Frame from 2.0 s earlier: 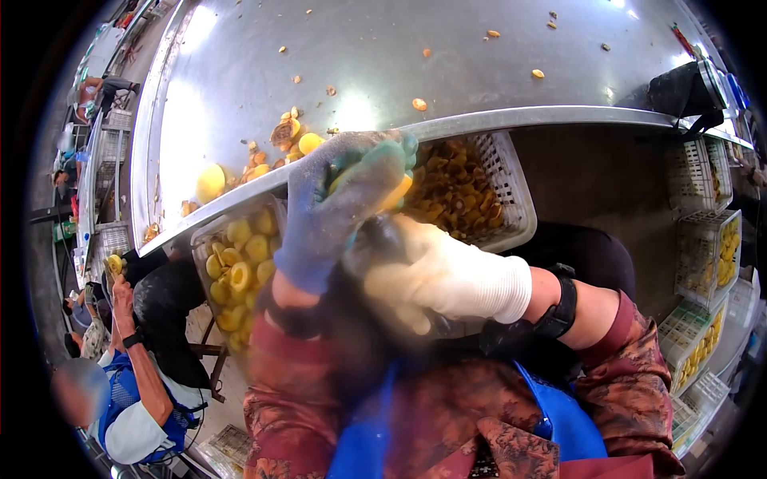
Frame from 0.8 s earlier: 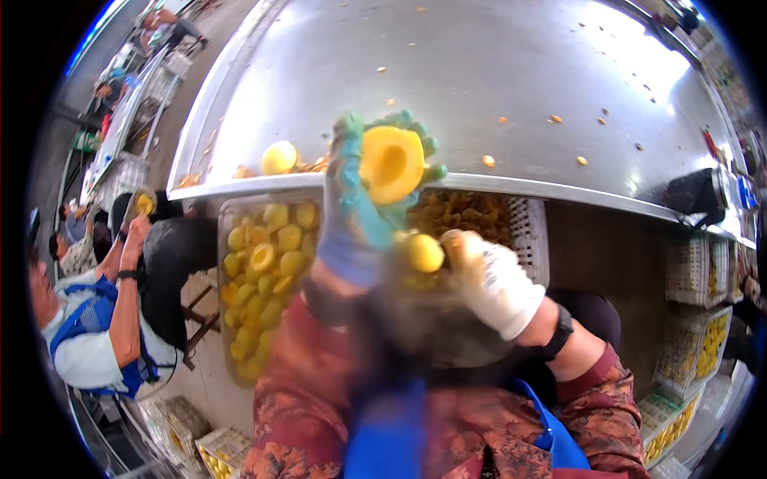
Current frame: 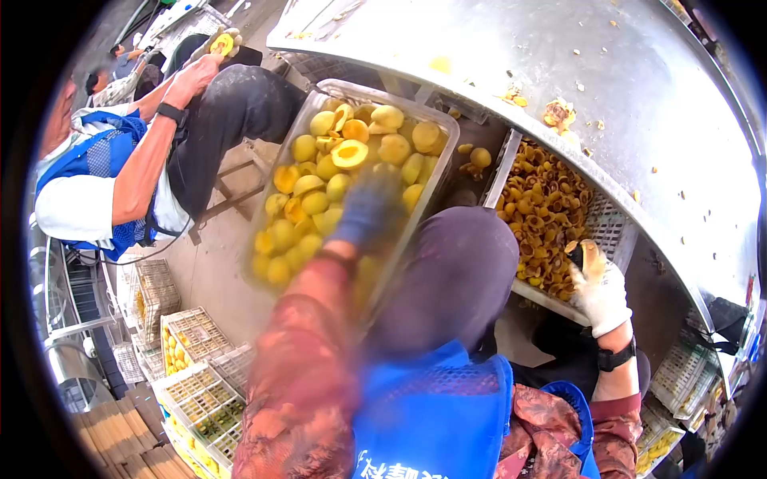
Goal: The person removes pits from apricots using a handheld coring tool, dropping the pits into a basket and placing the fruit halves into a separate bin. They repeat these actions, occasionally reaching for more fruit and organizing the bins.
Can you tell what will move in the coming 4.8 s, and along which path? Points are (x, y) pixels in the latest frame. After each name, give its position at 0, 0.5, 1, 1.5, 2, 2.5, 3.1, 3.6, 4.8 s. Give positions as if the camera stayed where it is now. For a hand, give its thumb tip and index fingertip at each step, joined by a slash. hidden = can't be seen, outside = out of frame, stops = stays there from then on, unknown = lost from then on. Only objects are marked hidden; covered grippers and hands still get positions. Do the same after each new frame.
black-handled coring tool: (576, 255) (577, 257) (571, 254) (567, 265) (597, 260) (662, 255) (636, 235) (618, 233) (609, 255)
yellow apricot half: (440, 65) (440, 65) (440, 65) (440, 65) (483, 48) (631, 185) (635, 212) (617, 205) (621, 227)
left hand: (399, 203)/(398, 173) (378, 234)/(387, 203) (400, 215)/(399, 190) (427, 89)/(417, 46) (497, 19)/(498, 21) (665, 145)/(669, 163) (671, 186)/(673, 187) (662, 187)/(659, 183) (671, 215)/(663, 213)
right hand: (574, 268)/(585, 243) (576, 267)/(585, 243) (568, 268)/(575, 244) (568, 280)/(577, 260) (592, 275)/(604, 256) (642, 274)/(662, 245) (630, 251)/(630, 244) (620, 245)/(609, 236) (603, 284)/(599, 254)

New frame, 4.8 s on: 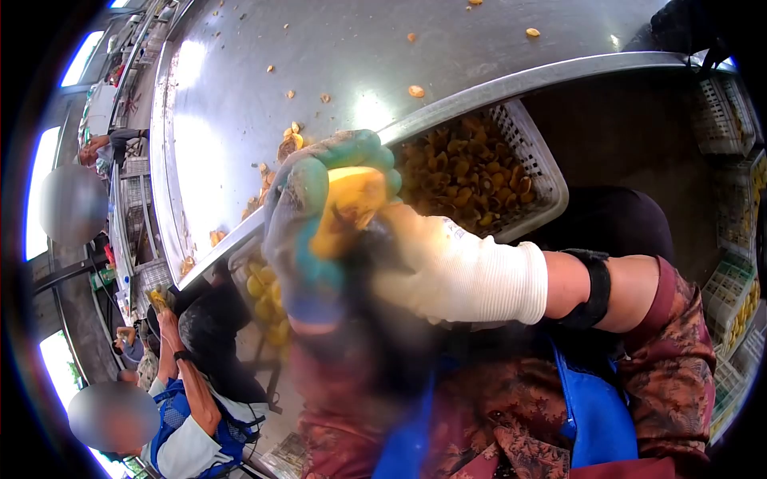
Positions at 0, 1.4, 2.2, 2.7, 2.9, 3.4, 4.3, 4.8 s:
black-handled coring tool: (378, 234) (422, 280) (384, 298) (404, 226) (402, 214) (459, 186) (427, 319) (449, 302)
yellow apricot half: (349, 206) (373, 207) (363, 214) (359, 191) (373, 182) (214, 259) (318, 412) hidden
left hand: (297, 177)/(341, 142) (414, 223)/(398, 187) (394, 239)/(389, 176) (334, 177)/(346, 148) (339, 156)/(369, 143) (190, 248)/(237, 234) (314, 410)/(304, 408) (356, 395)/(336, 387)
right hand: (382, 279)/(382, 235) (403, 315)/(399, 286) (384, 341)/(410, 341) (397, 269)/(404, 229) (409, 229)/(410, 210) (475, 198)/(452, 167) (430, 331)/(414, 302) (449, 316)/(439, 280)

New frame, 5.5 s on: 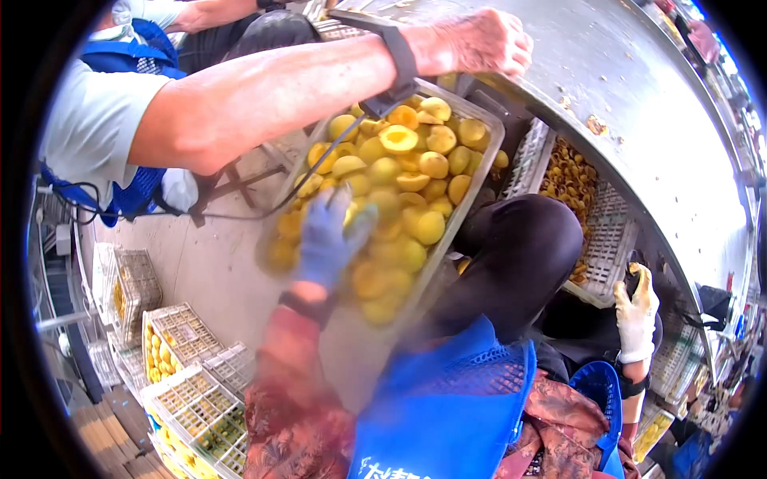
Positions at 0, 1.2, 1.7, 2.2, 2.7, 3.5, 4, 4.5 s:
black-handled coring tool: (632, 279) (635, 284) (633, 283) (633, 282) (643, 298) (636, 291) (637, 289) (620, 286)
left hand: (368, 214)/(347, 188) (379, 261)/(365, 232) (383, 228)/(362, 203) (386, 250)/(370, 221) (376, 284)/(364, 252) (359, 254)/(336, 231) (397, 250)/(377, 222) (393, 250)/(375, 226)
right hand: (622, 284)/(635, 267) (625, 287)/(639, 269) (625, 287)/(637, 269) (625, 283)/(638, 267) (633, 299)/(646, 282) (627, 292)/(641, 273) (631, 294)/(638, 280) (615, 297)/(624, 289)

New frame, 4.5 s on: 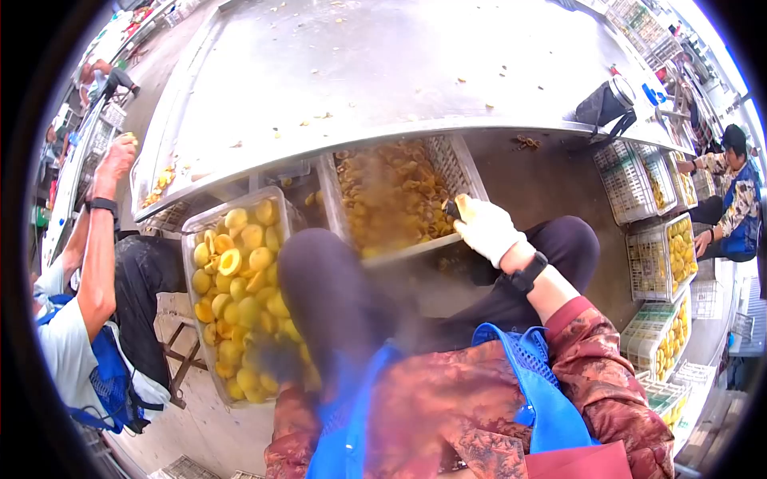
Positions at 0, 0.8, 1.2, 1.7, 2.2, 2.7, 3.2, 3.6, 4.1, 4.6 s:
black-handled coring tool: (453, 208) hidden hidden hidden (553, 152) (484, 79) (421, 89) (296, 197) (426, 181) (487, 183)
white basket of pits: (398, 195) (406, 210) (388, 239) (474, 208) (469, 170) stops
white bin of apricot halves: (249, 299) (249, 299) (249, 299) (249, 299) (249, 299) (256, 302) (265, 302) (273, 303) (272, 297) (272, 293)
left hand: (281, 336)/(259, 330) (341, 202)/(329, 197) (308, 230)/(307, 231) (417, 182)/(421, 173) (367, 146)/(357, 133) (247, 386)/(232, 385) (258, 398)/(261, 395) (269, 398)/(276, 399) (283, 398)/(282, 394) (300, 395)/(299, 389)
right hand: (457, 221)/(462, 206) (466, 164)/(463, 159) (464, 168)/(459, 170) (540, 145)/(544, 144) (560, 162)/(553, 143) (487, 91)/(486, 72) (421, 95)/(420, 86) (297, 205)/(288, 196) (422, 189)/(411, 176) (479, 193)/(473, 176)

